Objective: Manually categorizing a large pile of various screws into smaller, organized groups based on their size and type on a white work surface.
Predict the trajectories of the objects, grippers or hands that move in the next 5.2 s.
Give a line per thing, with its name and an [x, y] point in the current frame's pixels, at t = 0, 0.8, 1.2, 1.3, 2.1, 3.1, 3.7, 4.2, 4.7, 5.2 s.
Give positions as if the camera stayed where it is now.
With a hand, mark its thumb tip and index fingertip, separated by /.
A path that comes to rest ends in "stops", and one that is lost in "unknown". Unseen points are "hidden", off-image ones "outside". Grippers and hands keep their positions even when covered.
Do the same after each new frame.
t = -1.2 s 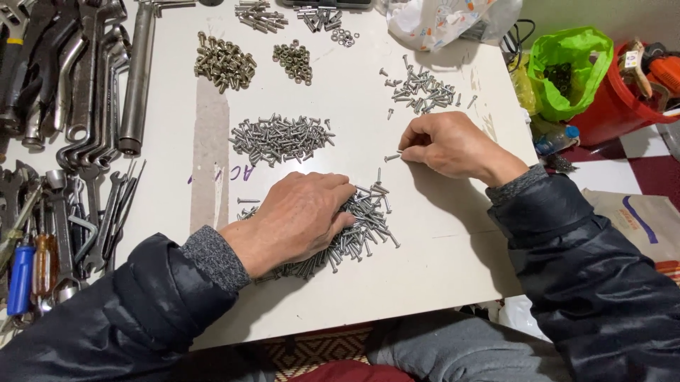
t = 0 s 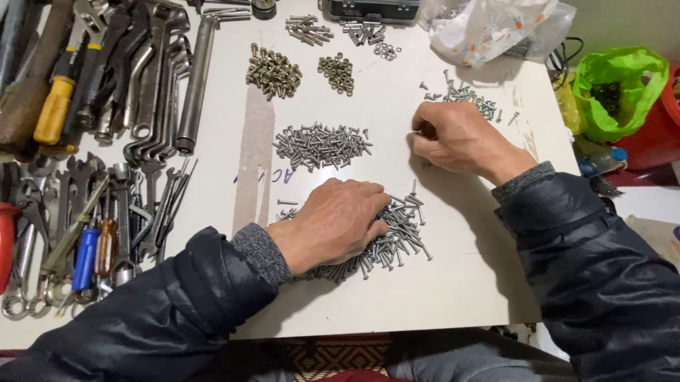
left hand: [384, 220]/[380, 203] [396, 190]/[402, 177] [435, 155]/[437, 152] [434, 160]/[435, 159] [472, 130]/[464, 121] [419, 120]/[418, 108] [440, 112]/[444, 107] [442, 112]/[449, 110] [439, 123]/[437, 118] [415, 140]/[413, 136]
right hand: [413, 138]/[419, 136] [460, 155]/[451, 145] [490, 163]/[479, 154] [491, 162]/[479, 154] [492, 155]/[480, 155] [488, 156]/[479, 156] [485, 157]/[477, 155] [485, 156]/[477, 154] [484, 157]/[475, 156] [489, 134]/[484, 128]

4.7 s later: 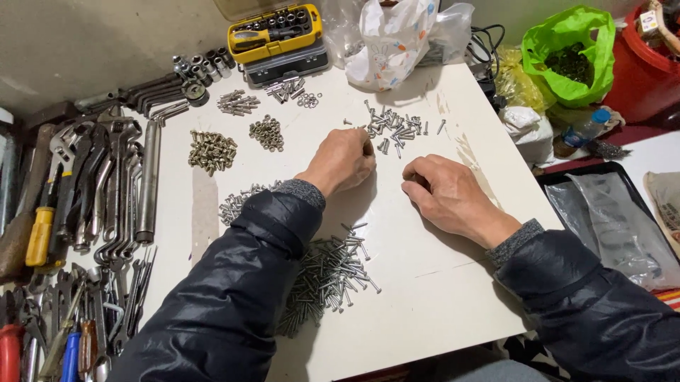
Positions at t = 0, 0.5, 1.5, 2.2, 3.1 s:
left hand: [368, 159]/[368, 153] [344, 184]/[345, 180] [352, 180]/[353, 178] [352, 182]/[356, 173] [361, 184]/[357, 187]
right hand: [410, 182]/[405, 181] [409, 158]/[404, 153] [392, 165]/[387, 161] [388, 182]/[378, 176] [386, 189]/[385, 184]

